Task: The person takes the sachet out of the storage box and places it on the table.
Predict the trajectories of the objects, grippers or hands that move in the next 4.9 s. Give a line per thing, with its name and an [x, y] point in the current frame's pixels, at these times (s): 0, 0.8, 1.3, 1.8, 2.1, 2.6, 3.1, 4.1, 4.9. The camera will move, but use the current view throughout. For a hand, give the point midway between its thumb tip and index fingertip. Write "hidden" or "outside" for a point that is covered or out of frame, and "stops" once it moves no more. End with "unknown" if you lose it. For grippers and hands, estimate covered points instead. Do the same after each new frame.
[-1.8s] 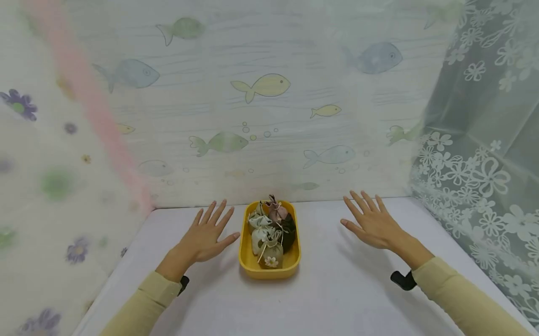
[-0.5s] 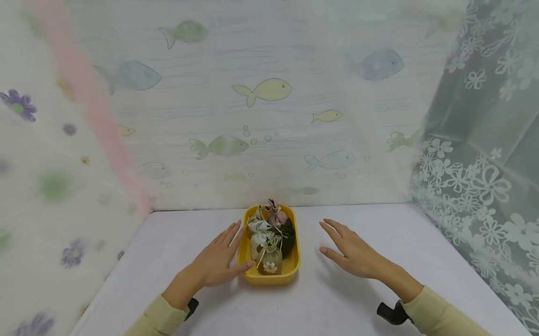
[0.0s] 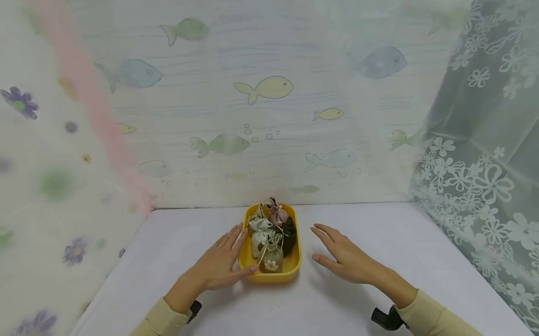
tan sachet with white flower: [271, 259] [271, 259] [271, 259] [270, 256] [269, 256] [271, 257] [275, 255] [300, 240] [315, 229]
right hand: [309, 240] [287, 252] [275, 251] [267, 251] [266, 251] [270, 249] [273, 246] [297, 233] [314, 221]

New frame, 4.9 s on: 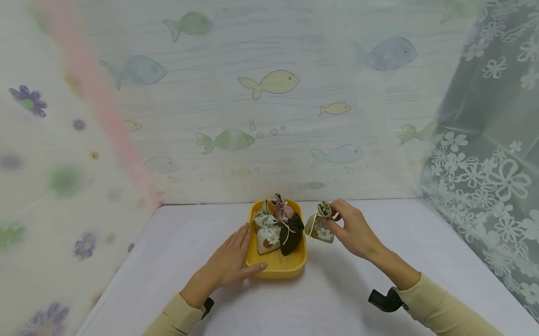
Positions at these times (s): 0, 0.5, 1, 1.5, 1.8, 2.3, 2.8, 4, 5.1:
tan sachet with white flower: [321, 226] [333, 218] [342, 213] [348, 209] [350, 208] [350, 211] [351, 212] [355, 209] [355, 209]
right hand: [319, 218] [333, 209] [343, 204] [350, 200] [352, 198] [352, 201] [353, 203] [338, 217] [302, 227]

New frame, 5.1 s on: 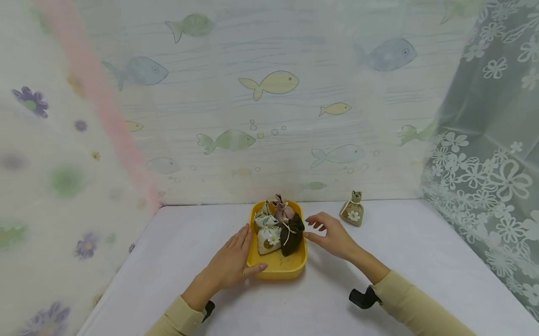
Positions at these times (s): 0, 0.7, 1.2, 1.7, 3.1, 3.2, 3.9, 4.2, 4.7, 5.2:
dark green sachet: [291, 236] [290, 237] [290, 236] [291, 229] [318, 210] [320, 210] [326, 209] [326, 210] [326, 212] [317, 211]
right hand: [302, 228] [291, 230] [291, 229] [291, 221] [319, 203] [320, 202] [327, 201] [327, 202] [327, 205] [330, 207]

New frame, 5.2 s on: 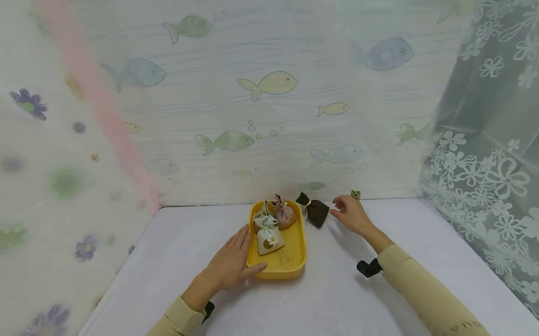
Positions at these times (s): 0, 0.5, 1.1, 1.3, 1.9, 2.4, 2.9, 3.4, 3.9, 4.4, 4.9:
right hand: [329, 207] [333, 210] [325, 215] [319, 218] [292, 225] [274, 225] [269, 222] [267, 225] [267, 230] [268, 227] [273, 224]

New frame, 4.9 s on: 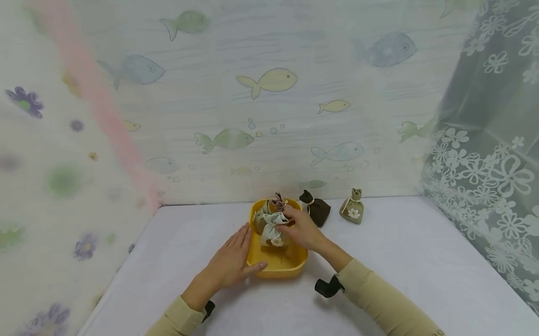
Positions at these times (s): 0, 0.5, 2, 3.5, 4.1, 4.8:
white sachet with flower ornament: [273, 231] [279, 228] [327, 226] [344, 229] [346, 224] [346, 224]
right hand: [273, 223] [279, 220] [325, 219] [352, 214] [352, 216] [325, 213]

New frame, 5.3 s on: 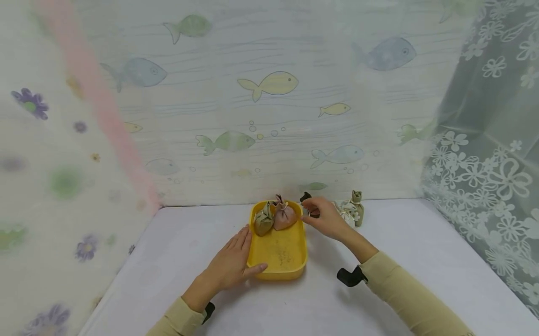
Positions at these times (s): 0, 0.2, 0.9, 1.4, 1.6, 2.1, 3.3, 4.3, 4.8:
pink sachet: [285, 216] [285, 216] [282, 216] [284, 218] [284, 218] [287, 212] [314, 216] [326, 235] [326, 236]
right hand: [299, 211] [291, 209] [284, 208] [284, 212] [285, 212] [287, 207] [313, 211] [326, 229] [331, 227]

